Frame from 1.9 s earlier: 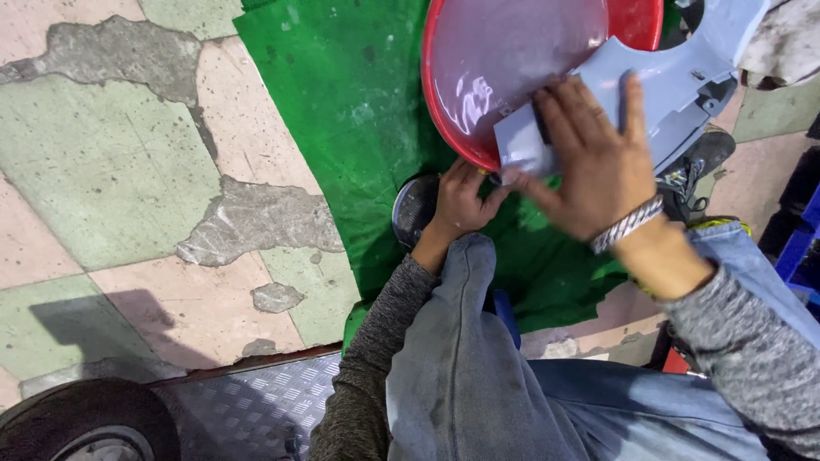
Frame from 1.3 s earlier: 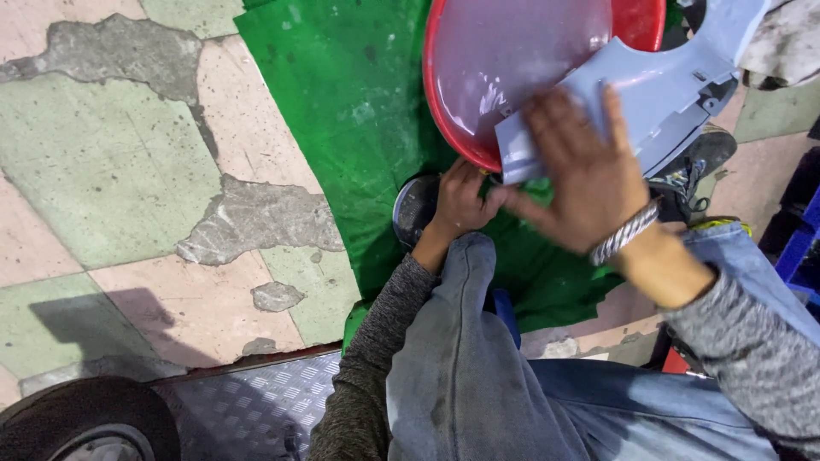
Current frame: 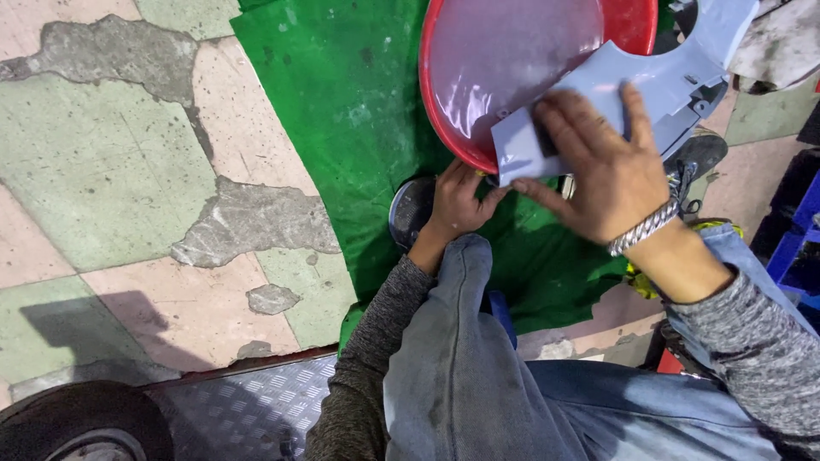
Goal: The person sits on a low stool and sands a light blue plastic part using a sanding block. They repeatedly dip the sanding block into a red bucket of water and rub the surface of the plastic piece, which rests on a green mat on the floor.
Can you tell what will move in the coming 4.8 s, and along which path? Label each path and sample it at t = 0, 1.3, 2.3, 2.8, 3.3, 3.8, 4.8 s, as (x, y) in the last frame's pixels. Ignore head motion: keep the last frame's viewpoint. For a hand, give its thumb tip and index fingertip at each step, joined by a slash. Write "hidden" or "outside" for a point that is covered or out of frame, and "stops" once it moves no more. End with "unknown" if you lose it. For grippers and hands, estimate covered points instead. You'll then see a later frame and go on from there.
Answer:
dark gray sanding pad: (551, 125) (524, 145) (515, 151) (540, 129) (545, 118) (539, 127) (515, 152)
right hand: (503, 194)/(522, 117) (498, 203)/(507, 125) (486, 209)/(499, 133) (498, 189)/(519, 110) (501, 175)/(520, 102) (500, 185)/(512, 116) (490, 205)/(504, 126)

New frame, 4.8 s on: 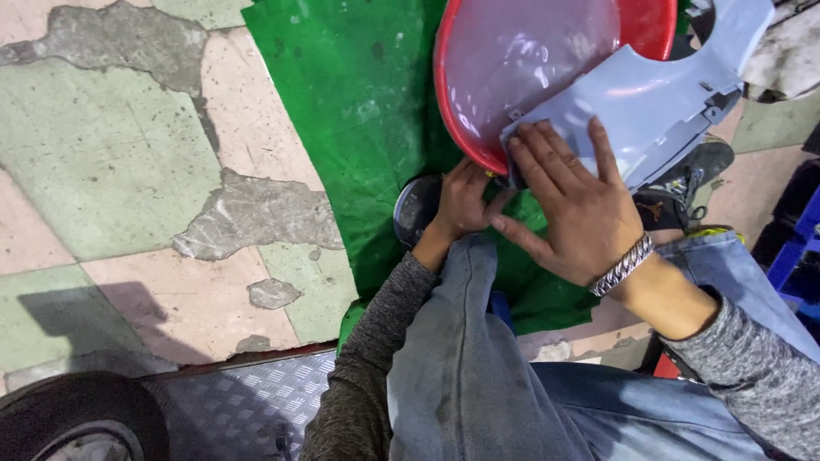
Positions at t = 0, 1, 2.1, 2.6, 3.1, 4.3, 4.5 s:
light blue plastic fairing part: (656, 102) (650, 103) (650, 100) (649, 102) (655, 99) (648, 106) (595, 150)
dark gray sanding pad: (523, 156) (553, 129) (549, 128) (522, 172) hidden (548, 134) (535, 142)
left hand: (510, 191)/(501, 167) (513, 189)/(502, 165) (510, 192)/(500, 164) (510, 188)/(502, 161) (514, 189)/(502, 159) (509, 188)/(501, 154) (480, 190)/(465, 158)
right hand: (496, 208)/(512, 130) (513, 188)/(533, 114) (507, 188)/(526, 113) (516, 208)/(513, 157) (526, 58)/(514, 48) (515, 205)/(532, 124) (534, 226)/(540, 125)

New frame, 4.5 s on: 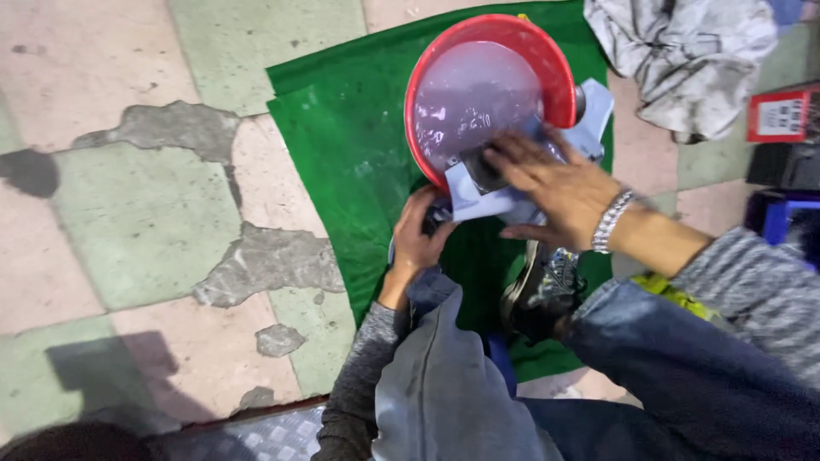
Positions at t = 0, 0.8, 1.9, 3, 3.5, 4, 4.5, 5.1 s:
light blue plastic fairing part: (538, 173) (572, 183) (541, 206) (546, 183) (537, 186) (540, 186) (545, 193) (525, 199)
dark gray sanding pad: (487, 166) (516, 164) (469, 161) (516, 156) (508, 158) (518, 154) (526, 173) (515, 170)
left hand: (458, 217)/(443, 193) (530, 210)/(528, 161) (500, 206)/(482, 160) (540, 207)/(529, 154) (540, 224)/(522, 157) (555, 216)/(532, 150) (547, 231)/(537, 175) (535, 225)/(524, 170)
right hand: (498, 234)/(487, 153) (550, 212)/(571, 129) (523, 240)/(560, 177) (544, 181)/(549, 131) (526, 227)/(551, 139) (522, 217)/(547, 141) (514, 226)/(551, 148) (505, 220)/(541, 141)

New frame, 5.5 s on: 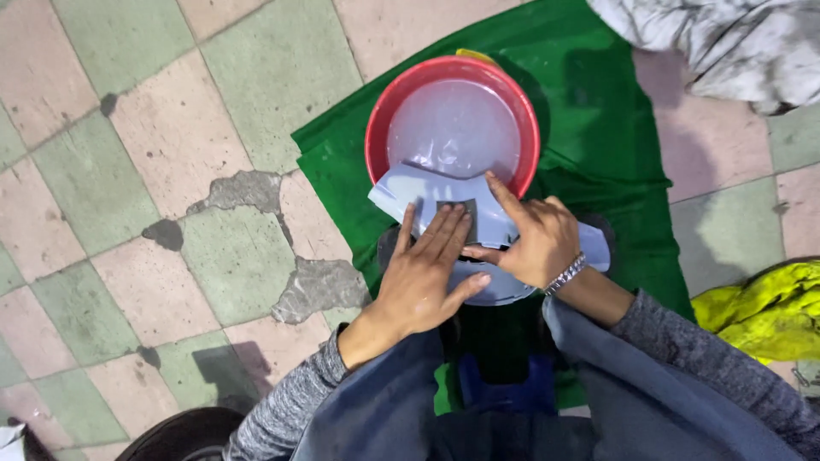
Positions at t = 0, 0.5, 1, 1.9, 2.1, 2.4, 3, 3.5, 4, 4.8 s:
dark gray sanding pad: (457, 219) (444, 186) (471, 226) (446, 221) (411, 199) (445, 224) (421, 208) (416, 206) (438, 208) (442, 204)
left hand: (493, 278)/(471, 213) (492, 247)/(455, 184) (489, 293)/(477, 219) (461, 278)/(449, 217) (448, 263)/(424, 200) (459, 278)/(447, 220) (452, 271)/(443, 218) (450, 268)/(442, 222) (467, 272)/(449, 211) (479, 267)/(455, 206)
right hand: (464, 257)/(487, 175) (478, 248)/(488, 174) (472, 251)/(488, 173) (477, 236)/(488, 173) stops

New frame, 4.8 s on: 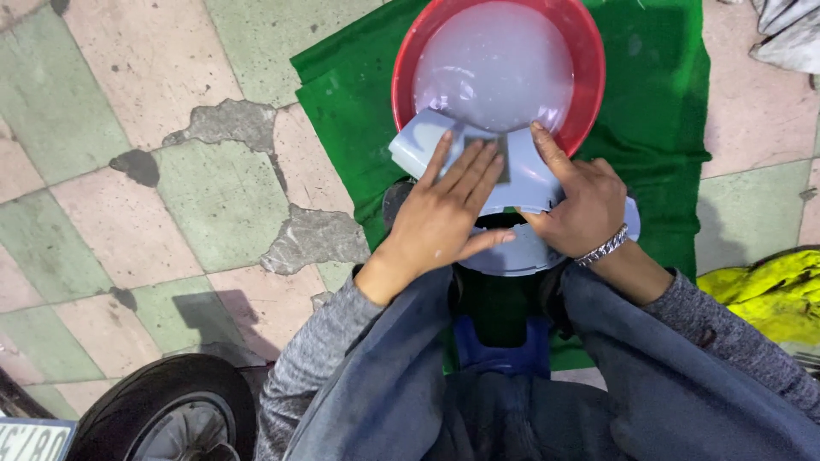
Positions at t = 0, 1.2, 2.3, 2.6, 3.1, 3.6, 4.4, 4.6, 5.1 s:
dark gray sanding pad: (487, 159) (481, 182) (479, 136) (487, 155) (482, 141) (444, 120) (487, 175) (484, 155) (460, 145)
left hand: (520, 236)/(502, 163) (517, 243)/(499, 177) (518, 194)/(490, 130) (513, 200)/(491, 142) (518, 185)/(489, 133) (506, 162)/(471, 118) (520, 237)/(502, 174) (513, 218)/(499, 156) (498, 229)/(484, 154)

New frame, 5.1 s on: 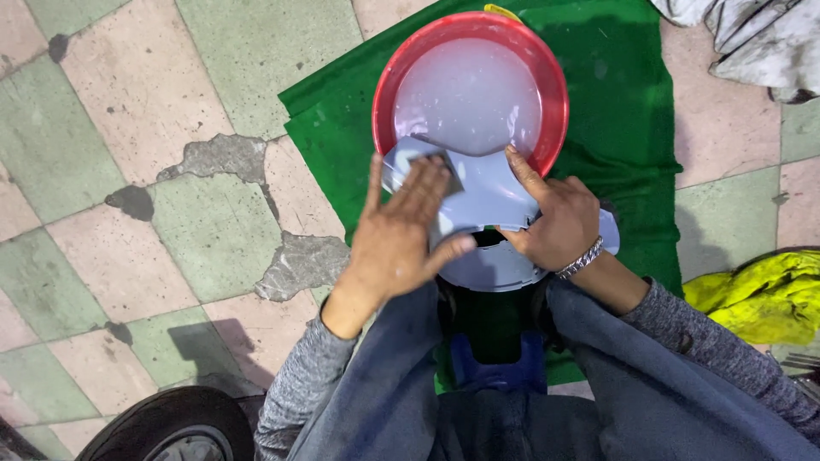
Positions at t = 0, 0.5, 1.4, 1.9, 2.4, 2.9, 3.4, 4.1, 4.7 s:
dark gray sanding pad: (436, 174) (425, 172) (425, 180) (405, 166) (395, 163) (410, 187) (416, 193) (396, 182) (388, 170)
left hand: (477, 251)/(459, 181) (467, 248)/(448, 183) (461, 252)/(443, 183) (444, 228)/(423, 171) (438, 224)/(416, 172) (417, 230)/(423, 196) (418, 222)/(434, 199) (405, 208)/(412, 180) (399, 203)/(403, 178)

